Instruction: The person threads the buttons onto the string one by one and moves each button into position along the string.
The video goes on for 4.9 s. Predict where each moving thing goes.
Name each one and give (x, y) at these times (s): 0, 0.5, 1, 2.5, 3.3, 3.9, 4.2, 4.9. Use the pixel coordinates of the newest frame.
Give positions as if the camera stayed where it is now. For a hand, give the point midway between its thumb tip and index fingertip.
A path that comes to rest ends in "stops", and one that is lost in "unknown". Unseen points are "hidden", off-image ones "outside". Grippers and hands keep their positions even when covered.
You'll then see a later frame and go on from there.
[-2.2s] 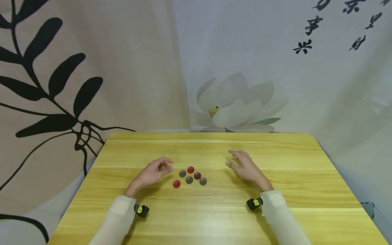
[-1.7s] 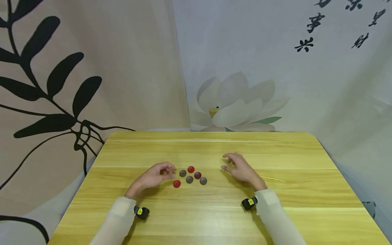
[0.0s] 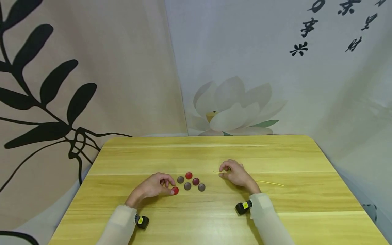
red button: (175, 191) (175, 190) (175, 190) (177, 181) (185, 171) (195, 171) (199, 170) (207, 172)
yellow string: (260, 181) (258, 182) (260, 183) (265, 188) (266, 190) (259, 191) (259, 193) (255, 193)
left hand: (171, 189) (171, 190) (170, 190) (171, 181) (180, 173) (189, 173) (193, 172) (201, 174)

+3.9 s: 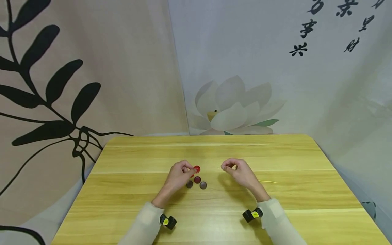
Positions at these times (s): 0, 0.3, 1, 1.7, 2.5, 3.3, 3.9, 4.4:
red button: (197, 169) (201, 168) (208, 170) stops
yellow string: (262, 181) (261, 181) (255, 181) (254, 181) (251, 180) (249, 180) stops
left hand: (191, 171) (195, 170) (202, 172) stops
right hand: (218, 167) (217, 168) (215, 170) (213, 170) (212, 169) (210, 169) (209, 167) (206, 169)

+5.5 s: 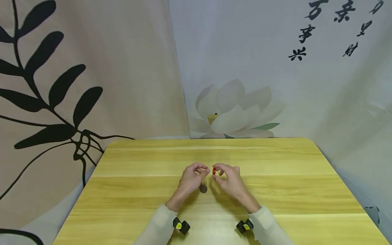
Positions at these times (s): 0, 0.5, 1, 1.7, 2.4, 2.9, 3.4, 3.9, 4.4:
yellow string: (249, 184) (249, 184) (249, 184) (249, 184) (249, 185) (249, 185) (249, 185) (252, 185) (230, 179)

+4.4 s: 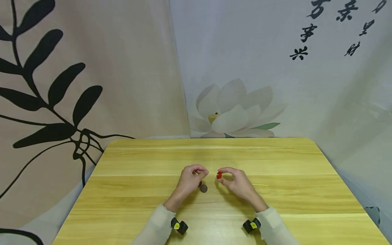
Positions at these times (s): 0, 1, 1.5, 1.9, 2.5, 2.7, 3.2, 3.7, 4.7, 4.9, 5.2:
red button: (219, 175) (227, 176) (232, 177) (236, 178) (238, 178) (239, 178) (239, 178) hidden hidden hidden hidden
yellow string: (230, 179) (222, 175) (226, 176) (229, 176) (231, 176) (231, 176) (232, 176) (232, 176) (255, 184) (250, 183) (248, 182)
left hand: (204, 172) (202, 171) (200, 171) (200, 171) (198, 170) (198, 169) (197, 168) (197, 168) (203, 170) stops
right hand: (215, 175) (223, 177) (228, 177) (232, 178) (234, 178) stops

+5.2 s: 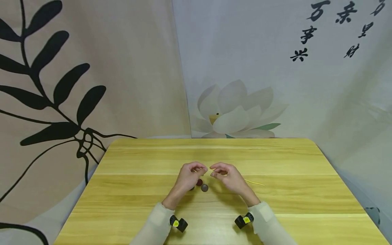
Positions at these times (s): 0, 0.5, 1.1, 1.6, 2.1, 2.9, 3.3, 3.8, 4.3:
yellow string: (248, 181) (248, 181) (250, 182) (226, 179) (227, 179) (230, 179) stops
left hand: (203, 169) (204, 170) (203, 170) (194, 169) (182, 172) (182, 178) stops
right hand: (207, 171) (207, 172) (210, 170) (212, 167) (213, 164) stops

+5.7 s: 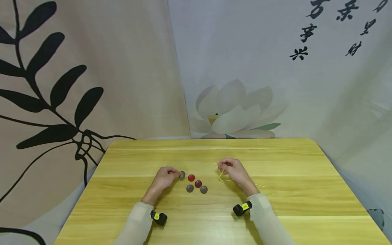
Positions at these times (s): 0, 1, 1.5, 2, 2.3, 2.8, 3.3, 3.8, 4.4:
gray button: (182, 175) (187, 167) (193, 165) (198, 166) (201, 166) (204, 167) stops
yellow string: (229, 180) (228, 180) (256, 185) (254, 185) (251, 184) stops
left hand: (177, 174) (182, 167) (188, 166) (193, 166) (195, 166) (198, 167) stops
right hand: (215, 165) (213, 164) (212, 166) (210, 166) (209, 167) stops

